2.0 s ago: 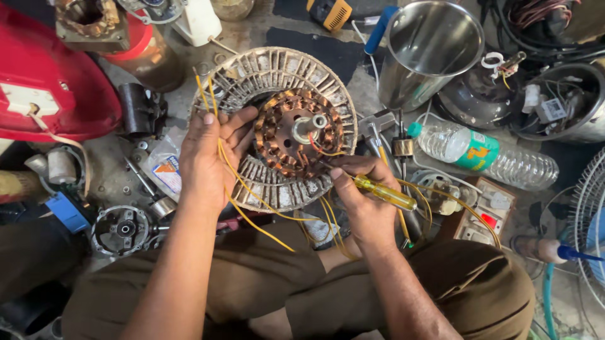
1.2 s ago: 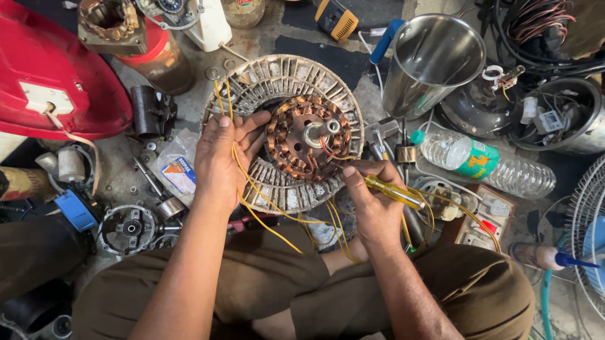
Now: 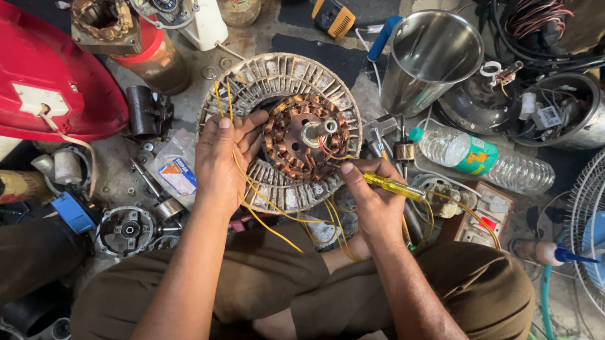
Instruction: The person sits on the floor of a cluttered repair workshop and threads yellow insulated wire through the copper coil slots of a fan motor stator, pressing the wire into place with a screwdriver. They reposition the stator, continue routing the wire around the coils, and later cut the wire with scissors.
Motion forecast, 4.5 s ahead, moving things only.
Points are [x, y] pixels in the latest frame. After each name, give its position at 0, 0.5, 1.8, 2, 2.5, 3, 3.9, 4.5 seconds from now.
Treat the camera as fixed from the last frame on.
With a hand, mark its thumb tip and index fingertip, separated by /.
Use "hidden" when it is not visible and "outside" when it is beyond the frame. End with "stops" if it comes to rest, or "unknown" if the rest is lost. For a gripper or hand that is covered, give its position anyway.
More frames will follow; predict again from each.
copper-wound fan stator: [305, 137] [304, 138] [302, 158] [300, 157] [298, 156] [298, 152] [292, 144] [293, 143]
yellow-handled screwdriver: [386, 183] [385, 184] outside outside [358, 245] [341, 202] [326, 181] [355, 190]
yellow insulated wire: [247, 179] [245, 182] [243, 212] [238, 211] [237, 209] [239, 205] [236, 200] [237, 198]
left hand: [226, 119]/[236, 125] [224, 120]/[234, 126] [213, 136]/[226, 142] [210, 135]/[222, 140] [209, 133]/[222, 139] [209, 130]/[223, 135] [209, 121]/[223, 127] [209, 120]/[222, 127]
right hand: [347, 167]/[351, 170] [347, 169]/[349, 172] outside/[348, 291] outside/[341, 285] [355, 256]/[345, 267] [342, 209]/[339, 192] [330, 188]/[332, 174] [324, 190]/[348, 154]

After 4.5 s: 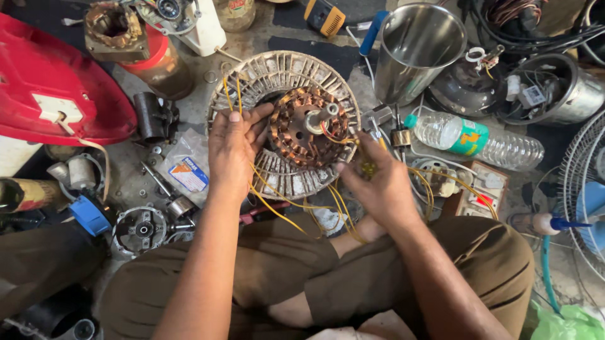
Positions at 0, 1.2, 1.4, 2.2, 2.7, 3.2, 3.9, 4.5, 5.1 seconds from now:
copper-wound fan stator: [309, 127] [320, 136] [320, 136] [307, 128] [306, 125] [306, 119] [306, 118] [304, 119] [300, 120]
yellow-handled screwdriver: [366, 164] [368, 164] [370, 159] [353, 139] [349, 136] [352, 126] [350, 124] [349, 130] [350, 129]
yellow insulated wire: [261, 179] [267, 180] [265, 179] [256, 174] [255, 171] [255, 167] [254, 162] [250, 162] [245, 163]
left hand: [235, 112]/[246, 117] [245, 122]/[255, 124] [242, 125]/[252, 117] [233, 113]/[245, 117] [232, 111]/[244, 115] [233, 106]/[244, 111] [233, 106]/[244, 110] [229, 106]/[242, 110] [224, 107]/[237, 111]
right hand: [339, 166]/[358, 133] [350, 172]/[346, 151] [347, 163]/[358, 138] [335, 149]/[334, 130] [334, 146]/[334, 123] [335, 134]/[337, 116] [334, 133]/[337, 111] [335, 140]/[332, 126] [337, 138]/[333, 117]

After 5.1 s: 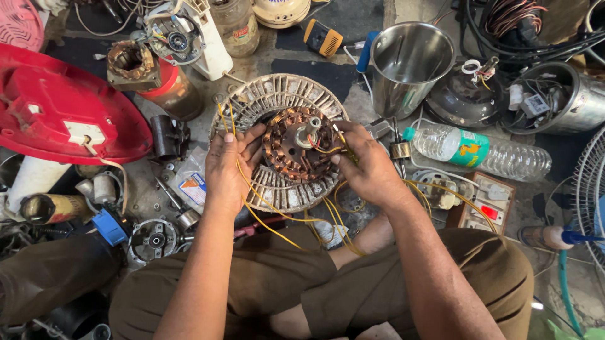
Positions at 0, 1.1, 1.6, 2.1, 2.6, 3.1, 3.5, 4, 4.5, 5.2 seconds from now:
copper-wound fan stator: [300, 144] [298, 144] [300, 145] [301, 144] [301, 143] [302, 139] [301, 139] [302, 138] [312, 145] [315, 144]
yellow-handled screwdriver: [349, 151] [344, 152] [347, 152] [346, 158] [346, 158] [346, 151] [352, 147] [355, 144] [413, 188] [391, 179]
yellow insulated wire: [249, 185] [248, 186] [251, 186] [249, 185] [249, 183] [249, 180] [249, 179] [250, 178] [260, 186] [268, 189]
left hand: [228, 134]/[241, 137] [228, 134]/[240, 138] [230, 135]/[242, 139] [230, 135]/[242, 137] [230, 132]/[243, 135] [230, 129]/[242, 133] [229, 129]/[241, 132] [231, 127]/[243, 132] [237, 128]/[248, 130] [241, 122]/[253, 127]
right hand: [336, 160]/[332, 140] [324, 163]/[331, 145] [327, 160]/[330, 147] [329, 164]/[328, 149] [328, 161]/[328, 146] [327, 158]/[328, 143] [324, 156]/[332, 143] [323, 154]/[336, 134] [421, 164]/[400, 146] [361, 166]/[367, 167]

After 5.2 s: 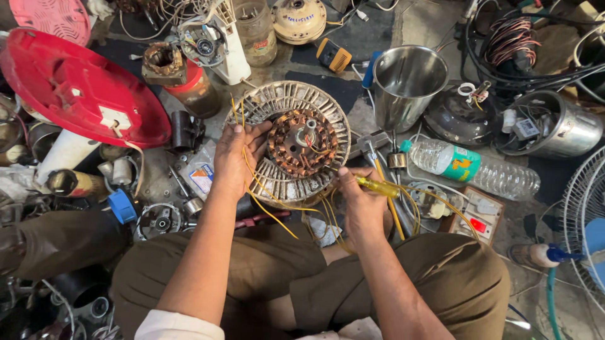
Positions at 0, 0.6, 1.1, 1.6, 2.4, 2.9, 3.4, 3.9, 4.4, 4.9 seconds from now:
yellow-handled screwdriver: [371, 184] [363, 173] [363, 170] [362, 171] [365, 172] [360, 171] [293, 271] [315, 246] [314, 237] [407, 205]
yellow insulated wire: [257, 181] [257, 179] [256, 178] [256, 179] [263, 186] [264, 187] [251, 213] [294, 227] [297, 217] [269, 193]
left hand: [239, 120]/[249, 125] [240, 122]/[249, 127] [239, 123]/[249, 127] [240, 125]/[249, 130] [241, 129]/[251, 133] [243, 127]/[252, 131] [248, 224]/[258, 225] [281, 230]/[294, 224] [294, 235]/[301, 230] [251, 209]/[249, 198]
right hand: [344, 169]/[350, 172] [334, 163]/[342, 168] [333, 159]/[341, 166] [331, 162]/[338, 166] [332, 161]/[338, 166] [328, 163]/[335, 168] [282, 268]/[280, 253] [304, 254]/[307, 240] [307, 245]/[313, 241] [391, 205]/[387, 201]

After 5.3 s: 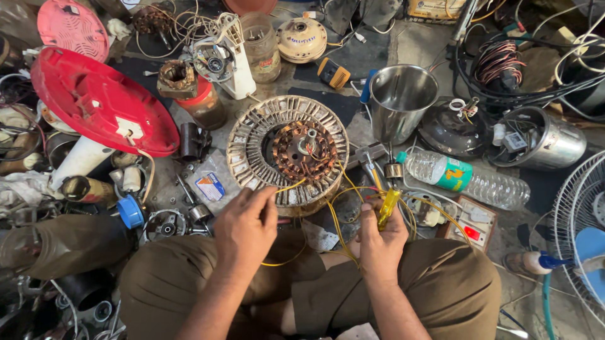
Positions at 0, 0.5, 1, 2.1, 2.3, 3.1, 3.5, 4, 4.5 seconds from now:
yellow insulated wire: [284, 189] [302, 180] [302, 180] [309, 179] [308, 179] [300, 186] [255, 181] [274, 172] [275, 171]
left hand: [272, 198]/[272, 188] [293, 193]/[294, 179] [292, 193]/[292, 181] [300, 197]/[301, 183] [299, 197]/[301, 182] [289, 202]/[290, 189] [239, 200]/[243, 184] [266, 179]/[262, 172] [267, 179]/[263, 172]
right hand: [366, 207]/[366, 207] [368, 206]/[369, 206] [366, 209]/[367, 207] [365, 207]/[366, 206] [368, 208]/[369, 205] [360, 207]/[361, 205] [358, 204]/[361, 202] stops

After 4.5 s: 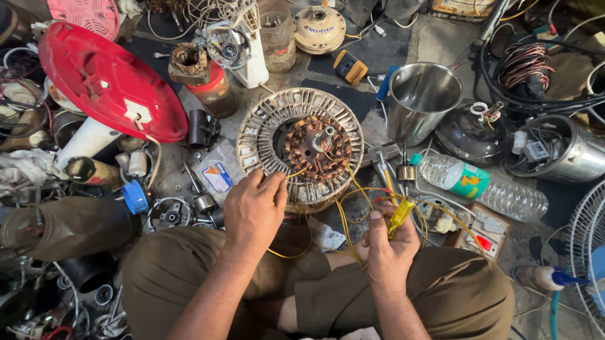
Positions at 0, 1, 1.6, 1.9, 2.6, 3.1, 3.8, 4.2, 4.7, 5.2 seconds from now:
yellow insulated wire: [292, 176] [295, 174] [298, 177] [297, 176] [297, 177] [300, 177] [299, 178] [291, 195] [295, 180] [313, 164]
left hand: [283, 183]/[280, 175] [286, 183]/[284, 176] [289, 185]/[286, 179] [288, 185]/[285, 178] [288, 186]/[285, 179] [289, 187]/[286, 179] [290, 186]/[287, 179] [281, 202]/[278, 198] [286, 187]/[282, 183] [302, 172]/[300, 165]

